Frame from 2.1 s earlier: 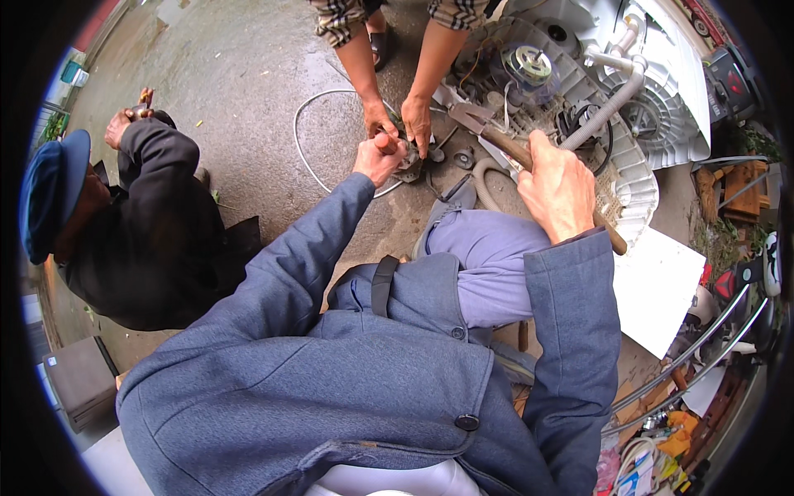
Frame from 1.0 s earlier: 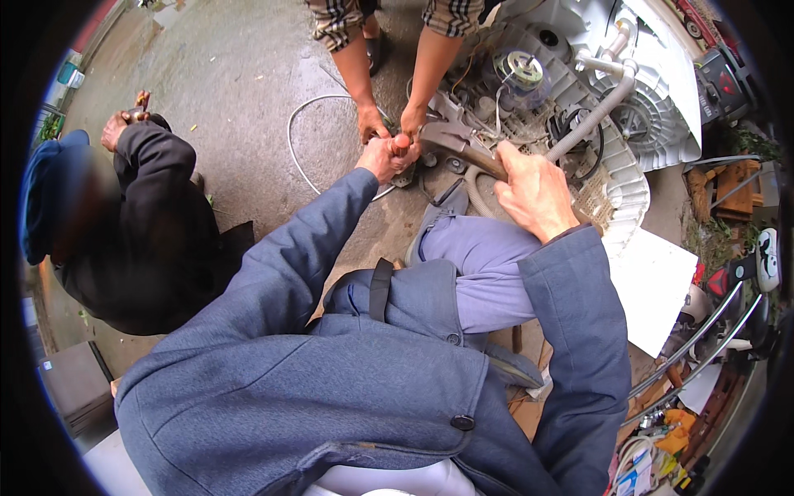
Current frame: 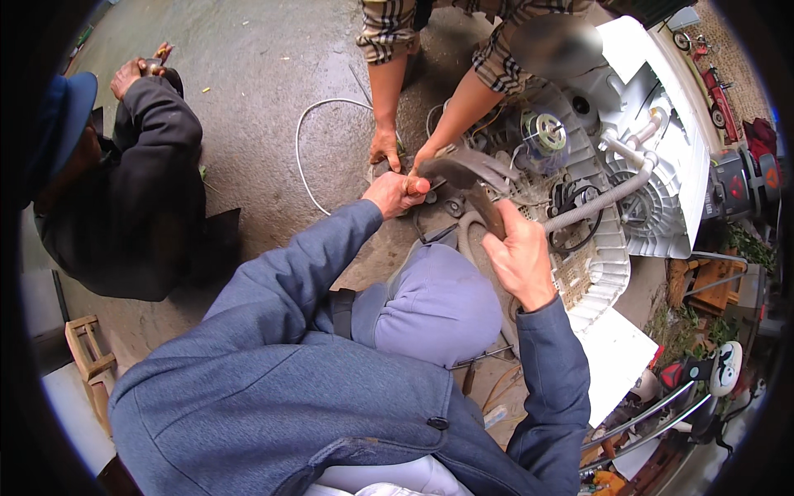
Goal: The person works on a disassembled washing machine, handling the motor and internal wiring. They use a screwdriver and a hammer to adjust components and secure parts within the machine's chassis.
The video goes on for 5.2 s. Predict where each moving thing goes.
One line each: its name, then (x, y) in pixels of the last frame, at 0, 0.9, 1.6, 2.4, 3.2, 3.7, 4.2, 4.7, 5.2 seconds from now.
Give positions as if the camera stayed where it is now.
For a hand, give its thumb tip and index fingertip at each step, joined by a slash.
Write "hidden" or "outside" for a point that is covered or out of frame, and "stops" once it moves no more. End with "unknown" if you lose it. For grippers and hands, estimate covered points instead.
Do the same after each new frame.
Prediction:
claw hammer with wooden handle: (481, 205) (475, 208) (519, 184) (508, 212) (484, 216) (509, 293) (504, 330) (506, 327) (502, 322)
red-handled screwdriver: (414, 186) (420, 189) (411, 189) (424, 188) (418, 192) (394, 174) (399, 138) (401, 142) (401, 148)
left hand: (424, 196)/(415, 194) (428, 198)/(422, 195) (414, 201)/(408, 197) (433, 200)/(422, 199) (423, 202)/(414, 200) (406, 188)/(401, 186) (414, 149)/(407, 146) (415, 151)/(409, 150) (417, 159)/(411, 158)
right hand: (494, 233)/(497, 216) (489, 232)/(488, 215) (505, 217)/(504, 197) (501, 229)/(496, 216) (488, 240)/(486, 212) (485, 319)/(489, 315) (470, 343)/(477, 340) stops

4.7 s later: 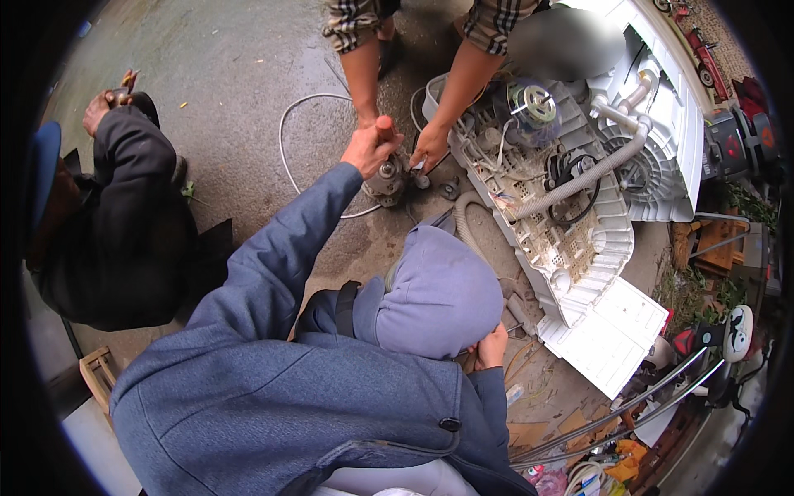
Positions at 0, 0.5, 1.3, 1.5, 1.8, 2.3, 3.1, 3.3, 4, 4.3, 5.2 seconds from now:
claw hammer with wooden handle: (512, 306) (508, 302) (504, 299) (500, 300) (499, 301) hidden hidden hidden (488, 215) (446, 186) (453, 165)
red-handled screwdriver: (383, 130) (384, 137) (387, 145) (381, 141) (377, 141) (371, 152) (374, 155) (388, 154) (384, 151) (384, 157) (384, 158)
left hand: (399, 139)/(392, 138) (402, 147)/(395, 146) (403, 156)/(392, 154) (396, 152)/(387, 149) (393, 154)/(387, 152) (386, 163)/(381, 158) (385, 168)/(382, 162) (392, 172)/(392, 167) (395, 166)/(384, 162) (399, 169)/(393, 165) (392, 172)/(392, 165)

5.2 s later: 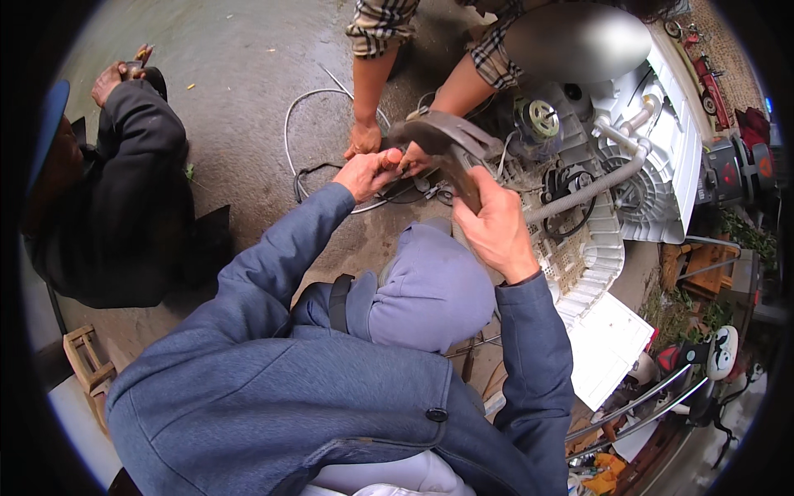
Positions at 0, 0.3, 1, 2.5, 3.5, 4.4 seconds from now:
claw hammer with wooden handle: (459, 171) (451, 182) (443, 180) (558, 207) (521, 151) (458, 351)
red-handled screwdriver: (388, 159) (391, 162) (396, 164) (394, 174) (386, 170) (405, 172)
left hand: (395, 173)/(395, 166) (398, 174)/(397, 169) (401, 182)/(398, 174) (398, 185)/(393, 177) (390, 183)/(382, 174) (409, 187)/(401, 177)
right hand: (461, 199)/(464, 183) (456, 207)/(455, 189) (460, 208)/(462, 195) (483, 188)/(481, 186) (481, 185)/(484, 182) (454, 329)/(456, 332)

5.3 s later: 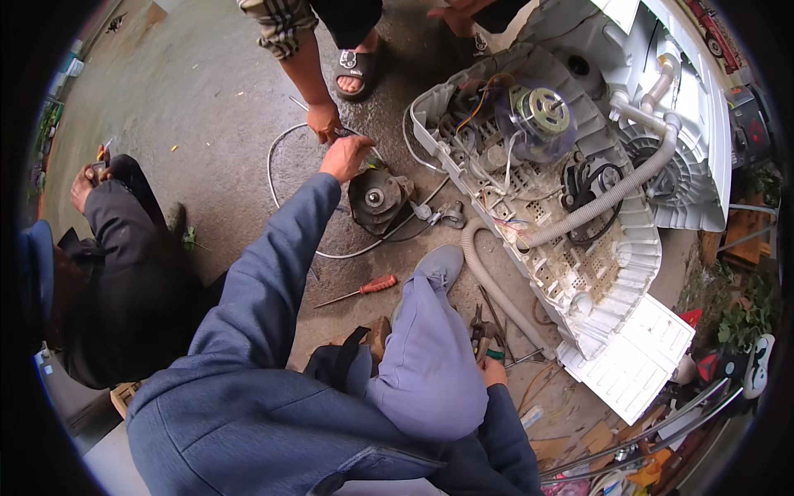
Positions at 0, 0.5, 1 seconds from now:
green and yellow screwdriver: (368, 149) (361, 141) (461, 240)
left hand: (367, 154)/(373, 147) (354, 141)/(356, 137) (455, 248)/(467, 228)
right hand: (473, 365)/(480, 367) (476, 371)/(482, 374) (493, 297)/(512, 266)

